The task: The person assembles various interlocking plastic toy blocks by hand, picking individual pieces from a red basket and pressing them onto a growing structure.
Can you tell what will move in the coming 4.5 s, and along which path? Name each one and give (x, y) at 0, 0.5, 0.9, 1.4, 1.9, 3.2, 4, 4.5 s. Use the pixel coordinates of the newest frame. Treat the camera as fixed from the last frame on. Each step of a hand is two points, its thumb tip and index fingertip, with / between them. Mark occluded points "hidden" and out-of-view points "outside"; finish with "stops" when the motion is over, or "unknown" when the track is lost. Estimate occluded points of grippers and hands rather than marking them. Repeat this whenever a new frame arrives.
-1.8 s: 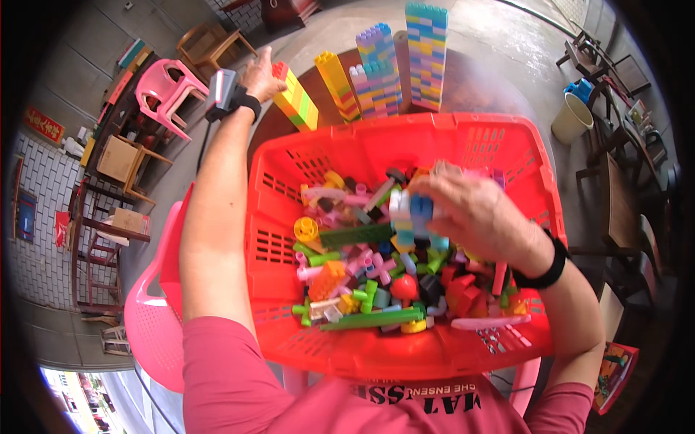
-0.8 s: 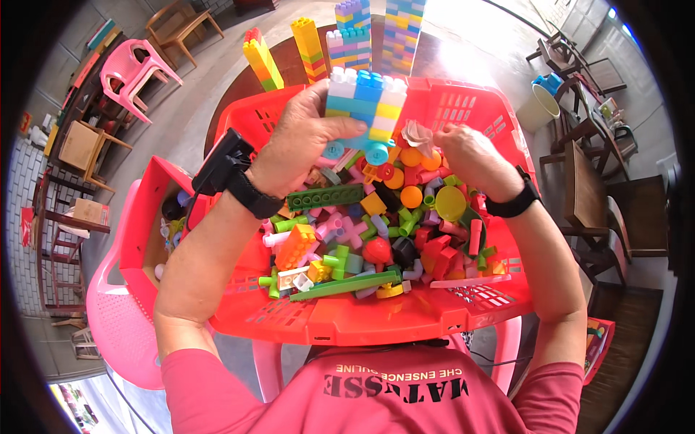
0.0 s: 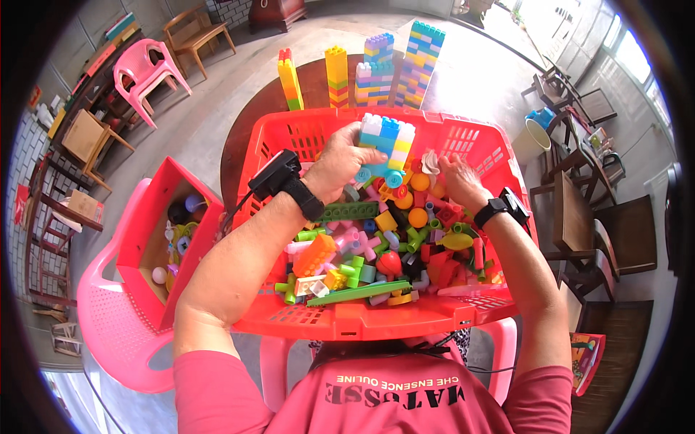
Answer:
blue, yellow and white block stack: (386, 141) (374, 132) (384, 154) (382, 156) (392, 178) (407, 156) (399, 147) (409, 174)
teal wheeled base block: (379, 175) (371, 165) (383, 184) (378, 186) (399, 210) (405, 222) (392, 190) (396, 207)
long pink block: hidden (441, 165) (441, 156) (450, 175) (413, 173) (409, 191) (396, 164) (443, 127)
crumpled white cloth: (430, 162) (422, 146) (421, 118) (417, 219) stops
left hand: (385, 153)/(386, 134) (375, 142)/(374, 119) (384, 166)/(380, 115) (380, 162)/(392, 153) (418, 189)/(419, 171) (407, 212)/(412, 185) (404, 173)/(398, 161) (412, 184)/(411, 132)
right hand: (444, 177)/(442, 165) (452, 170)/(447, 152) (452, 160)/(436, 141) (460, 177)/(447, 159) (413, 172)/(410, 163) (419, 200)/(418, 174) (425, 182)/(433, 138) (452, 151)/(444, 120)

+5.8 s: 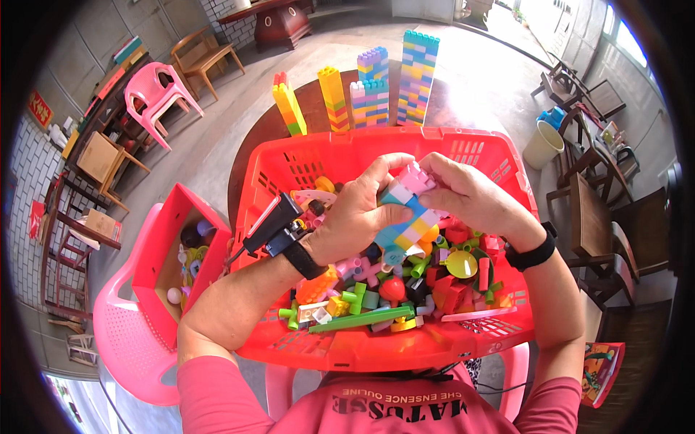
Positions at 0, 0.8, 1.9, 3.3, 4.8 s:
blue, yellow and white block stack: (408, 215) (397, 208) (418, 187) (401, 201) (498, 94)
teal wheeled base block: (389, 250) (379, 246) (408, 214) (382, 229) (339, 182)
long pink block: (414, 180) (412, 183) hidden (417, 163) (545, 95)
left hand: (414, 214)/(409, 159) (411, 214)/(405, 146) (374, 145)/(410, 167) (396, 173)/(385, 150) (343, 196)/(341, 167)
right hand: (425, 202)/(418, 178) (407, 209)/(415, 183) (426, 165)/(397, 175) (414, 196)/(417, 161) (509, 121)/(494, 106)

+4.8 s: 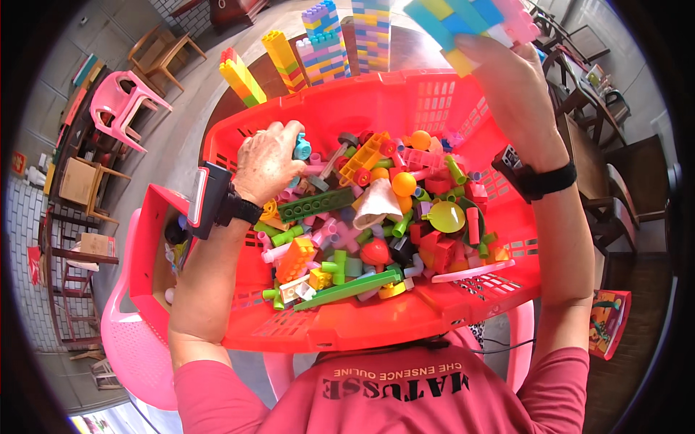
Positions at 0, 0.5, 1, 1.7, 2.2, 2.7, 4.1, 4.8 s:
blue, yellow and white block stack: (458, 22) (425, 43) (373, 128) (371, 134) (359, 147) (355, 137) (355, 141) (359, 144)
teal wheeled base block: (300, 148) (333, 157) hidden hidden hidden hidden hidden hidden
long pink block: (517, 18) (454, 10) (375, 89) (371, 93) (359, 115) (352, 101) (343, 99) (350, 99)
left hand: (307, 161)/(300, 132) (367, 110)/(339, 66) (344, 118)/(346, 91) (354, 121)/(360, 103) (369, 152)/(368, 117) (366, 136)/(361, 108) (363, 129)/(361, 110) (373, 138)/(371, 113)
right hand: (477, 51)/(455, 36) (433, 64)/(410, 41) (380, 147)/(359, 113) (378, 155)/(367, 63) (370, 168)/(356, 90) (376, 150)/(373, 58) (385, 148)/(369, 72) (383, 147)/(364, 80)

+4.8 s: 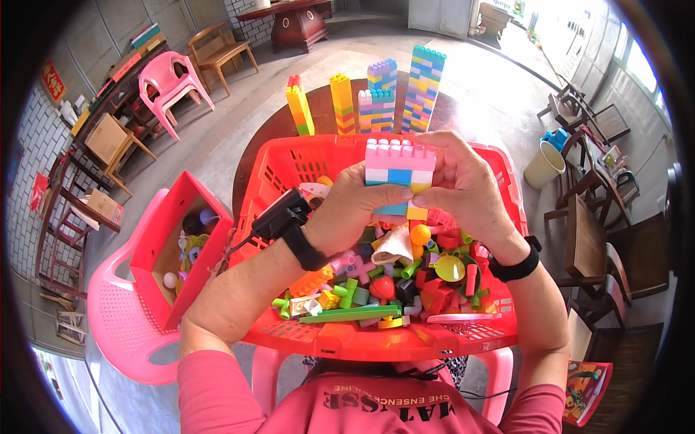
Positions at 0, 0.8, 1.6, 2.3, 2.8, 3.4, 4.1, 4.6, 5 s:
blue, yellow and white block stack: (397, 192) (405, 193) (383, 182) (386, 197) (417, 186) (395, 177) (393, 197) (392, 199) (384, 187)
long pink block: (400, 155) (421, 163) (421, 180) (418, 185) (441, 164) (405, 148) (385, 166) (390, 179) (383, 164)
left hand: (410, 190)/(411, 170) (401, 218)/(402, 164) (375, 155)/(383, 165) (363, 161)/(380, 161) (394, 161)/(418, 159) (384, 166)/(392, 168) (385, 194)/(394, 172) (391, 200)/(397, 173) (382, 185)/(389, 163)
right hand: (416, 199)/(413, 143) (423, 189)/(431, 163) (404, 191)/(402, 165) (390, 211)/(400, 164) (425, 198)/(422, 151) (459, 178)/(458, 172) (463, 211)/(460, 208) (463, 222)/(466, 222) (465, 202)/(462, 197)

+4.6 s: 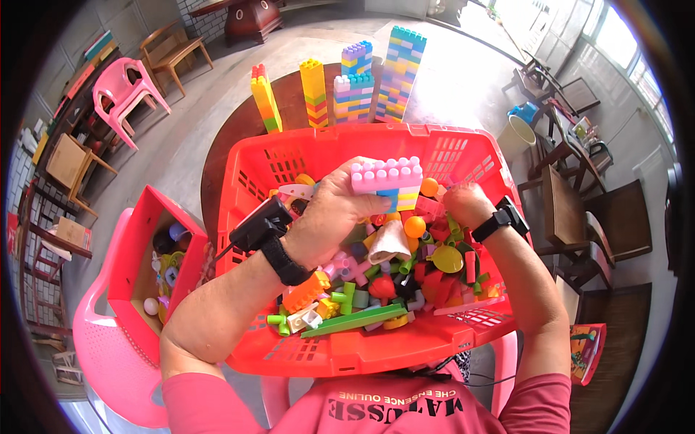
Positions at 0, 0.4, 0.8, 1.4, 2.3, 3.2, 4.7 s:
blue, yellow and white block stack: (391, 197) (377, 183) (371, 187) (361, 177) (360, 150) (374, 176) (383, 203)
long pink block: (387, 175) (374, 157) (370, 156) (360, 146) (329, 132) (335, 170) (340, 183)
long pink block: hidden hidden hidden hidden (344, 201) (425, 177) (427, 206)
left hand: (390, 198)/(393, 168) (375, 181)/(380, 155) (369, 164)/(373, 155) (358, 151)/(362, 146) (342, 142)/(336, 127) (369, 173)/(375, 152) (389, 213)/(373, 174)
right hand: (450, 206)/(452, 205) (455, 188)/(450, 182) (443, 180)/(438, 173) (436, 192)/(437, 188) (362, 211)/(353, 193) (428, 190)/(430, 177) (410, 224)/(416, 197)

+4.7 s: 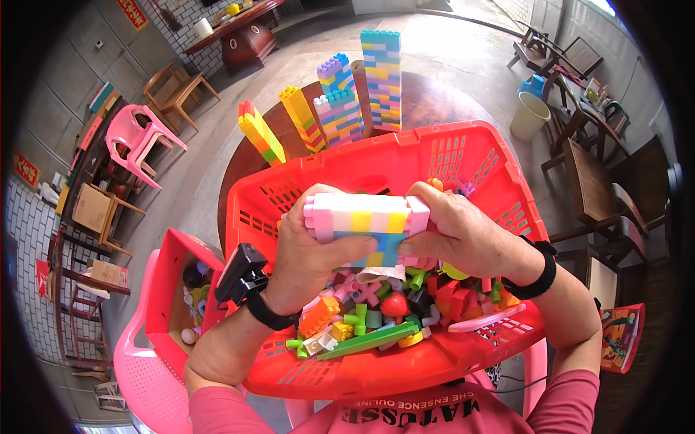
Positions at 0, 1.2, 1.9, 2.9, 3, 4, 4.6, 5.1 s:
blue, yellow and white block stack: (367, 230) (403, 262) (379, 220) (375, 223) (374, 222) (358, 208) (362, 199) (359, 200)
long pink block: (319, 217) (356, 254) (354, 203) (369, 199) (368, 199) (347, 185) (357, 170) (357, 170)
long pink block: (416, 226) (444, 272) (404, 235) (377, 241) (376, 241) (368, 227) (364, 221) (360, 227)
small purple block: hidden hidden (448, 203) (441, 179) (444, 172) (424, 229) stops
left hand: (372, 241)/(352, 202) (417, 279)/(384, 232) (371, 226)/(363, 197) (365, 222)/(366, 190) (364, 221)/(364, 190) (352, 212)/(342, 188) (358, 196)/(354, 173) (351, 189)/(353, 168)
right hand: (399, 248)/(406, 216) (436, 212)/(400, 205) (447, 149)/(450, 136) (451, 182)/(451, 169) (453, 177)/(453, 160) (446, 188)/(441, 172) (449, 195)/(450, 192) (444, 206)/(449, 204)

